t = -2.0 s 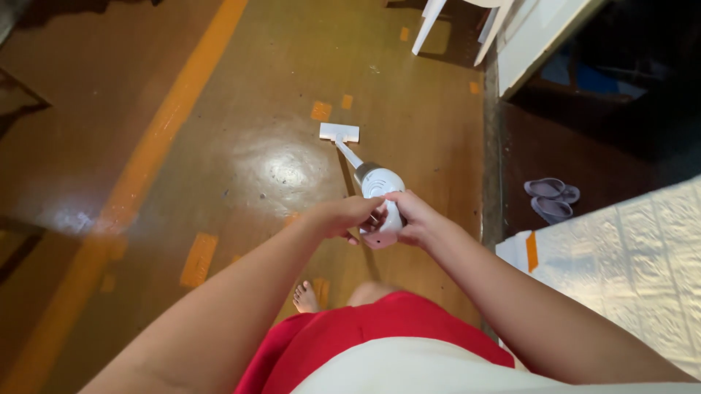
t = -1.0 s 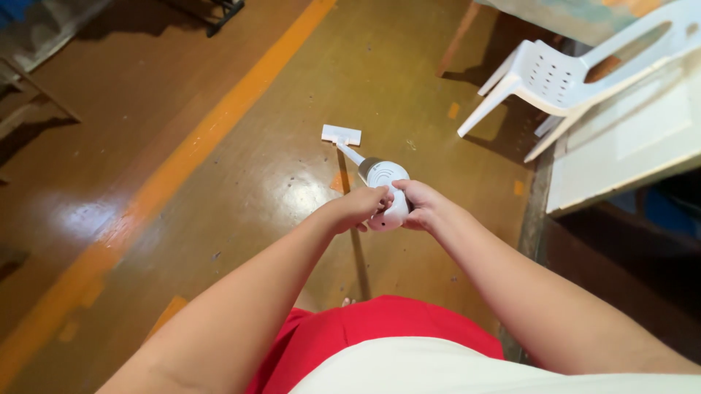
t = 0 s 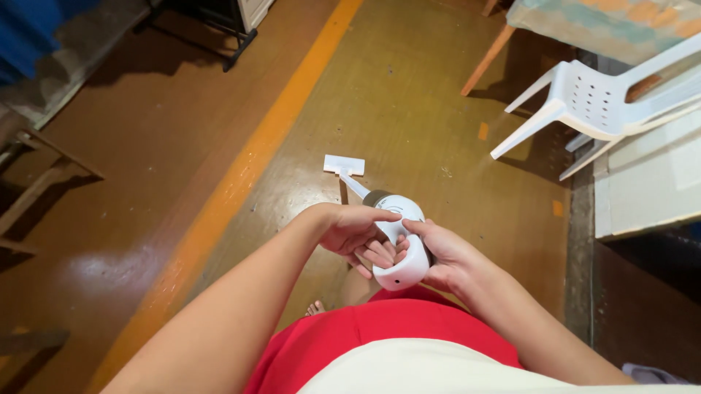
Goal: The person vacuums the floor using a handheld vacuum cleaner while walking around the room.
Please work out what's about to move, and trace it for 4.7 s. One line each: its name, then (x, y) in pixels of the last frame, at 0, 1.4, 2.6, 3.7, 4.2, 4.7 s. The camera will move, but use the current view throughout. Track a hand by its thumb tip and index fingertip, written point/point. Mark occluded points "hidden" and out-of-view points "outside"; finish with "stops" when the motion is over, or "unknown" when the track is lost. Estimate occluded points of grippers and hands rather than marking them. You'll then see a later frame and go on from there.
white stick vacuum cleaner: (392, 208) (360, 73) outside outside outside outside
left hand: (398, 215)/(392, 258) (365, 80)/(362, 109) outside outside outside outside/(375, 11)
right hand: (407, 221)/(401, 221) (371, 86)/(363, 99) outside outside (391, 1)/(381, 8) (407, 23)/(394, 31)

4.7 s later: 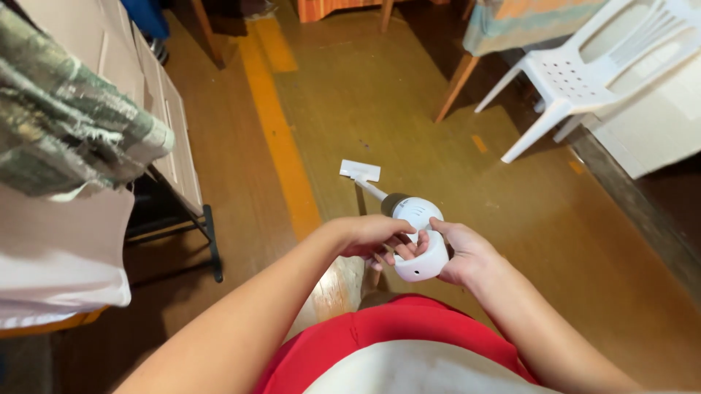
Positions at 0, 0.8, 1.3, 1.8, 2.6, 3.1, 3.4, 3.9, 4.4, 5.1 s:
white stick vacuum cleaner: (412, 210) (406, 140) (428, 177) (437, 230) (414, 130) (416, 124) (425, 153) (420, 191) (357, 145) (318, 101)
left hand: (412, 229)/(412, 252) (417, 172)/(407, 166) (425, 185)/(430, 208) (443, 248)/(436, 277) (415, 148)/(414, 157) (416, 141)/(416, 155) (430, 168)/(430, 185) (422, 217)/(409, 220) (363, 165)/(366, 176) (324, 120)/(329, 127)
right hand: (432, 220)/(418, 230) (417, 148)/(408, 157) (450, 190)/(437, 201) (464, 248)/(442, 256) (432, 140)/(418, 153) (429, 137)/(419, 149) (447, 163)/(435, 177) (437, 209)/(427, 220) (375, 152)/(368, 164) (328, 109)/(327, 119)

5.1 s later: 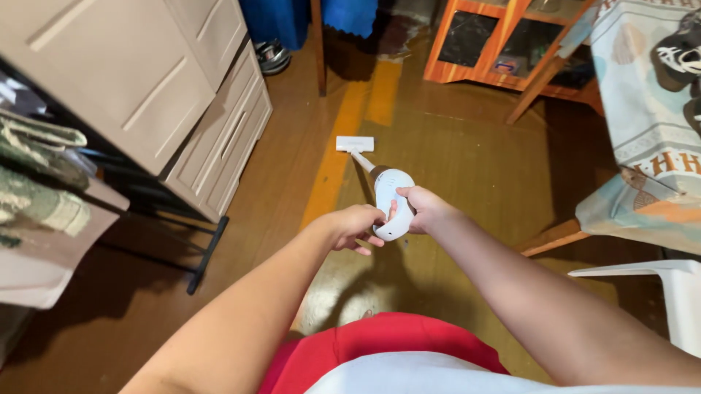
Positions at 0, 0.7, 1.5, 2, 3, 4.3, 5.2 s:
white stick vacuum cleaner: (390, 183) (386, 314) outside (334, 232) (346, 335) (359, 151) (326, 71)
left hand: (384, 218)/(389, 223) (380, 348)/(382, 369) outside (344, 279)/(351, 285) (362, 340)/(363, 381) (359, 163)/(368, 184) (319, 74)/(329, 94)
right hand: (399, 190)/(394, 198) (405, 319)/(395, 321) outside/(371, 393) (349, 234)/(351, 230) (359, 356)/(348, 363) (372, 156)/(367, 163) (332, 77)/(333, 86)

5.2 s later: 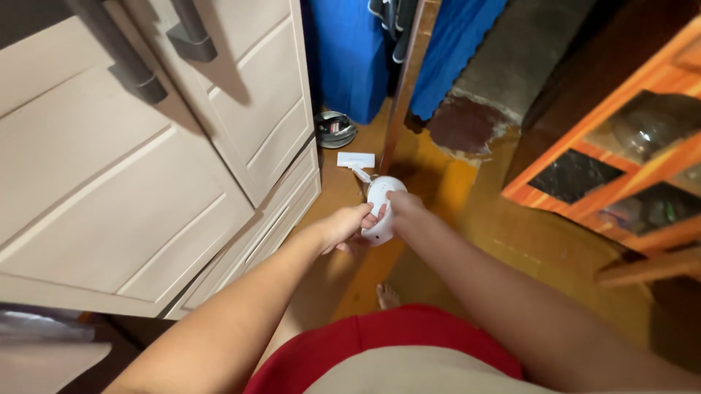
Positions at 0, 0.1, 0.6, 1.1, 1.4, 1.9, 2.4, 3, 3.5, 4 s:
white stick vacuum cleaner: (382, 189) (388, 173) (407, 164) (425, 246) (419, 292) (411, 239) (401, 196) (444, 254) (480, 392) (447, 312)
left hand: (369, 205)/(376, 221) (376, 190)/(383, 206) (400, 180)/(406, 204) (421, 268)/(431, 298) (415, 314)/(431, 350) (411, 271)/(421, 289) (412, 226)/(417, 234) (454, 284)/(460, 301) outside (482, 363)/(490, 360)
right hand: (389, 192)/(388, 198) (393, 175)/(391, 182) (410, 173)/(410, 171) (435, 258)/(434, 251) (432, 309)/(432, 295) (418, 246)/(415, 241) (407, 200)/(402, 209) (458, 259)/(454, 257) outside/(501, 383) (467, 300)/(462, 307)

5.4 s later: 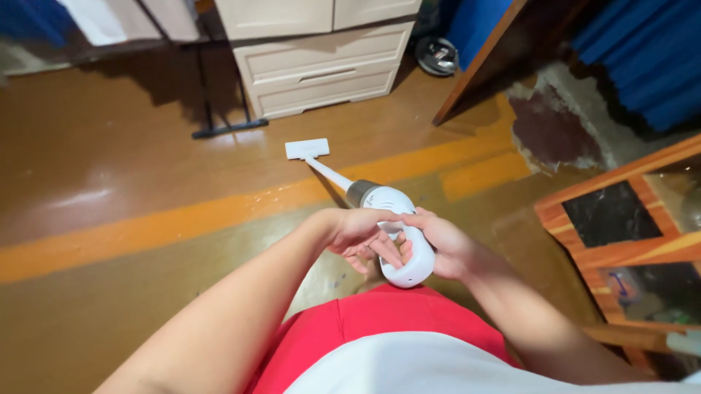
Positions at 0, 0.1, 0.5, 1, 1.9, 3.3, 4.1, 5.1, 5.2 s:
white stick vacuum cleaner: (381, 200) (368, 206) (341, 188) (341, 173) (334, 202) (403, 188) (373, 205) (285, 249) (286, 237)
left hand: (399, 216)/(396, 265) (386, 225)/(384, 270) (345, 205)/(354, 234) (343, 195)/(352, 216) (327, 219)/(326, 245) (377, 221)/(374, 215) (348, 218)/(350, 232) (277, 283)/(286, 293) (277, 269)/(287, 279)
right hand: (406, 215)/(400, 214) (389, 222)/(384, 219) (364, 198)/(359, 207) (359, 182)/(361, 183) (357, 215)/(348, 221) (408, 196)/(401, 200) (385, 215)/(367, 218) (307, 258)/(307, 261) (309, 243)/(305, 251)

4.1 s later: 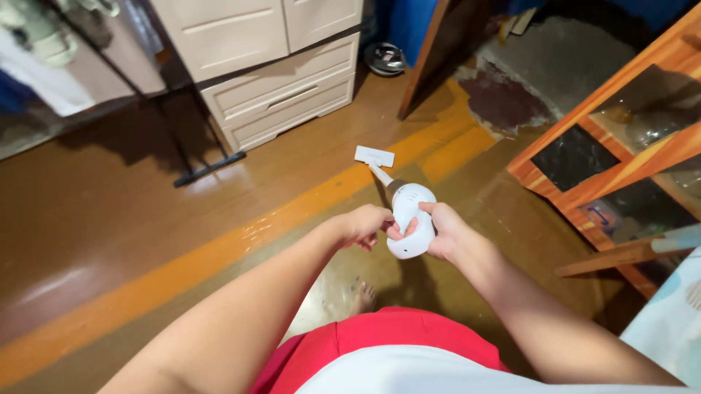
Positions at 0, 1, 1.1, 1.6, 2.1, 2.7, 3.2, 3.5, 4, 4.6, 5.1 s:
white stick vacuum cleaner: (409, 198) (340, 267) (336, 255) (305, 217) (327, 253) (330, 320) (293, 310) (268, 272) (255, 238) (211, 332) (178, 317)
left hand: (392, 218)/(396, 231) (347, 303)/(357, 310) (342, 289)/(352, 296) (319, 249)/(319, 251) (338, 284)/(348, 295) (345, 347)/(353, 365) (299, 355)/(317, 355) (276, 320)/(285, 315) (251, 274)/(265, 269) (226, 370)/(231, 384) (177, 367)/(199, 364)
right hand: (422, 205)/(404, 214) (363, 269)/(363, 272) (358, 255)/(355, 264) (322, 210)/(318, 221) (349, 254)/(344, 268) (350, 316)/(350, 329) (315, 302)/(311, 313) (288, 259)/(285, 272) (272, 233)/(271, 245) (232, 335)/(238, 329) (211, 305)/(206, 323)

